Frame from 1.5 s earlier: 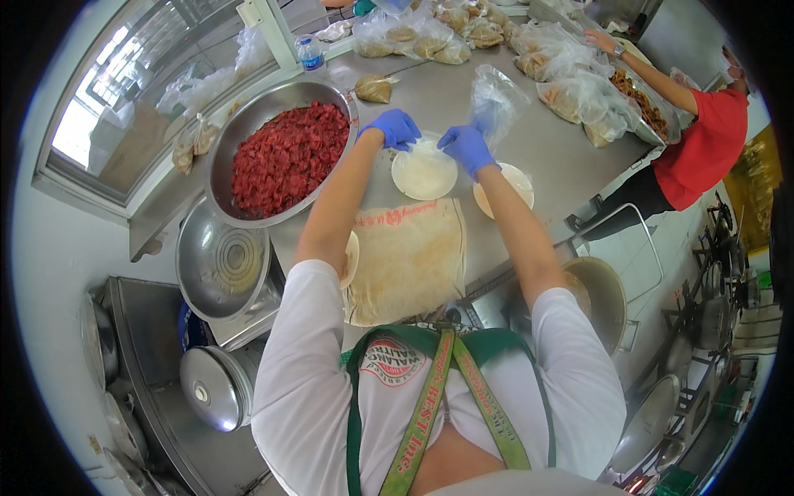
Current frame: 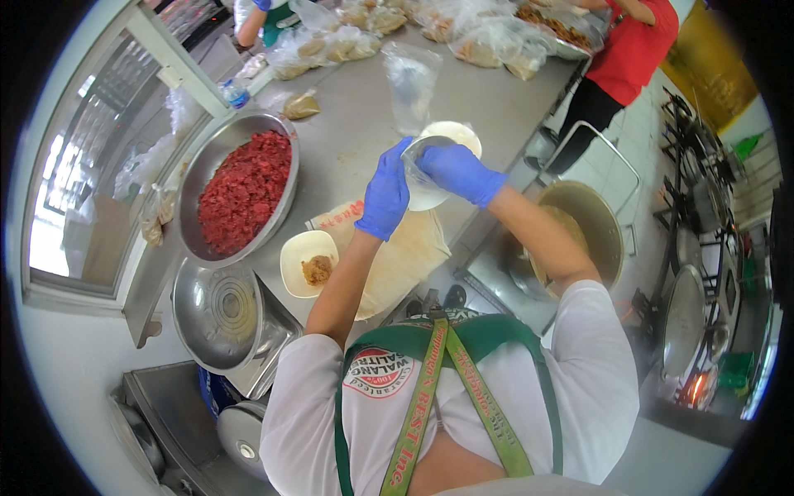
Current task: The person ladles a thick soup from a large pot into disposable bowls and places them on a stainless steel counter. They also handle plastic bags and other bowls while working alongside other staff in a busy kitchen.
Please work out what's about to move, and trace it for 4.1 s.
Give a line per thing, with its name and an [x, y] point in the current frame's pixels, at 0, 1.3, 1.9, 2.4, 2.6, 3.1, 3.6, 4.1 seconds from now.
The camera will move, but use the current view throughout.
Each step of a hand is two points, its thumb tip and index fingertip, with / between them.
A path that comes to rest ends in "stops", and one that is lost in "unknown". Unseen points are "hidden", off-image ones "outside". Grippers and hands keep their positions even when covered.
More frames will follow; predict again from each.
white bowl: [424, 176] [492, 273] [489, 279] [485, 280] [488, 272] [508, 260] [539, 258] [565, 252]
long metal ladle: hidden [569, 225] [563, 222] [561, 226] [562, 233] [567, 235] [620, 225] [639, 233]
clear plastic soup bag: [423, 171] [494, 268] [488, 273] [484, 272] [487, 263] [511, 252] [542, 255] [568, 249]
left hand: [403, 163]/[407, 141] [473, 267]/[464, 253] [467, 276]/[459, 262] [462, 276]/[456, 262] [464, 265]/[460, 251] [488, 246]/[489, 232] [528, 238]/[531, 228] [554, 234]/[557, 227]
right hand: [426, 172]/[413, 162] [569, 226]/[568, 225] [562, 205]/[564, 210] [569, 217]/[567, 222] [573, 225]/[569, 229] [579, 230]/[575, 236] [654, 212]/[645, 218] [668, 223]/[659, 228]

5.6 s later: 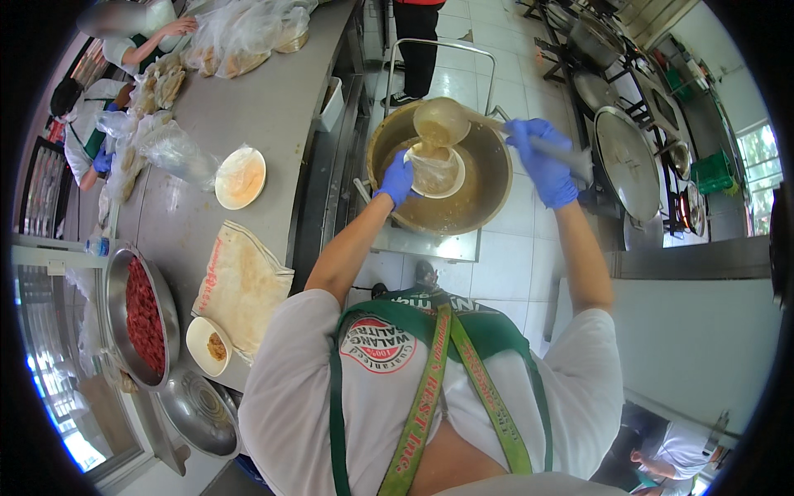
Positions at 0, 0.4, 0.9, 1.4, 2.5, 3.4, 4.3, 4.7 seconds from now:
white bowl: [434, 171] [390, 155] [206, 229] [193, 223] stops
white bowl with orange stain: [239, 179] [239, 179] [239, 179] [239, 179] [292, 170] [421, 189] [444, 148] [441, 136]
long metal ladle: [486, 124] [459, 147] [428, 165] [419, 192] [467, 193] [487, 125] [502, 121] [482, 151]
clear plastic soup bag: [432, 166] [387, 154] [205, 229] [192, 222] stops
clear plastic soup bag: [238, 176] [238, 176] [238, 176] [238, 176] [291, 167] [419, 186] [441, 145] [438, 132]
left hand: [410, 164]/[410, 151] [357, 160]/[353, 144] [185, 244]/[182, 241] [246, 175]/[230, 147] [261, 163]/[260, 144] [396, 173]/[406, 163] [416, 135]/[418, 127] [409, 124]/[409, 116]
right hand: [515, 130]/[513, 122] [463, 148]/[465, 147] [434, 165]/[432, 170] [417, 190]/[419, 192] [469, 180]/[473, 191] [511, 88]/[509, 104] [518, 149]/[517, 134] [496, 223]/[494, 204]

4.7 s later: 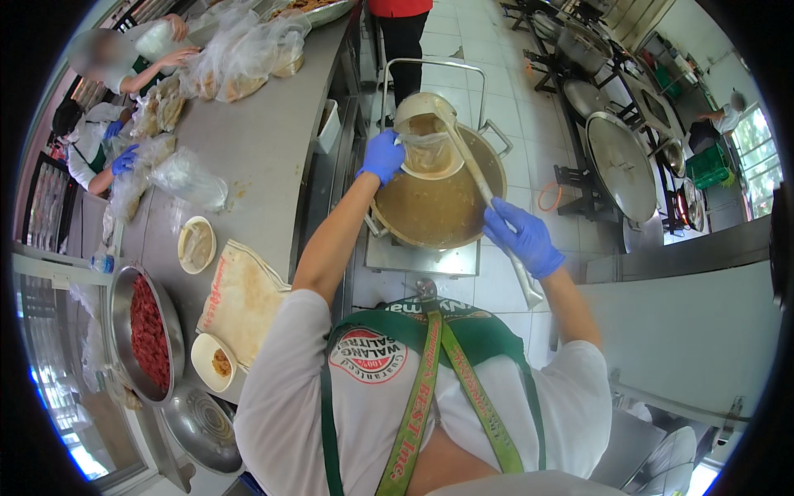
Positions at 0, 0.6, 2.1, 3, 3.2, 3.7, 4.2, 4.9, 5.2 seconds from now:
white bowl with orange stain: [432, 151] [399, 151] [246, 214] stops
long metal ladle: [469, 161] [475, 156] [382, 239] hidden hidden hidden hidden hidden hidden
clear plastic soup bag: [428, 148] [397, 148] [217, 217] [232, 318] [227, 306] [214, 304] [216, 312] [230, 299] [225, 306]
left hand: [400, 142]/[400, 134] [369, 154]/[368, 144] [218, 208]/[210, 201] [221, 270]/[215, 259] [184, 299]/[176, 288] [205, 284]/[212, 274] [211, 288]/[217, 285] [234, 281]/[232, 273] [217, 287]/[225, 277]
right hand: [489, 231]/[484, 212] [483, 170]/[483, 163] [225, 169]/[231, 159] [237, 315]/[218, 302] [221, 304]/[219, 290] [195, 288]/[195, 288] [216, 255]/[210, 257] [203, 291]/[199, 288] [202, 292]/[203, 290]

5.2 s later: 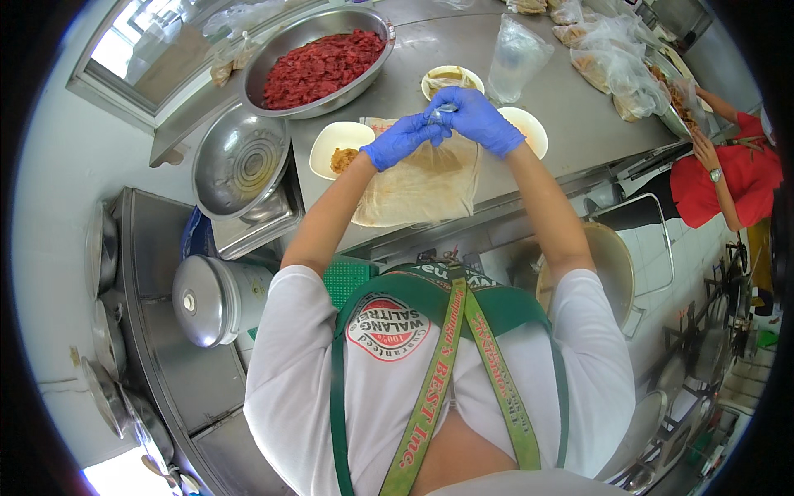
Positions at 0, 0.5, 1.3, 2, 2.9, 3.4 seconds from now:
clear plastic soup bag: [434, 151] [416, 160] [435, 163] [438, 155] [425, 23] [425, 23]
left hand: [438, 132]/[448, 135] [431, 148]/[433, 154] [431, 157]/[434, 154] [434, 114]/[440, 118] [443, 76]/[450, 72] [428, 65]/[423, 55]
right hand: [432, 118]/[432, 118] [466, 151]/[465, 145] [435, 139]/[435, 138] [457, 140]/[453, 136] [459, 79]/[461, 78] [472, 61]/[480, 60]

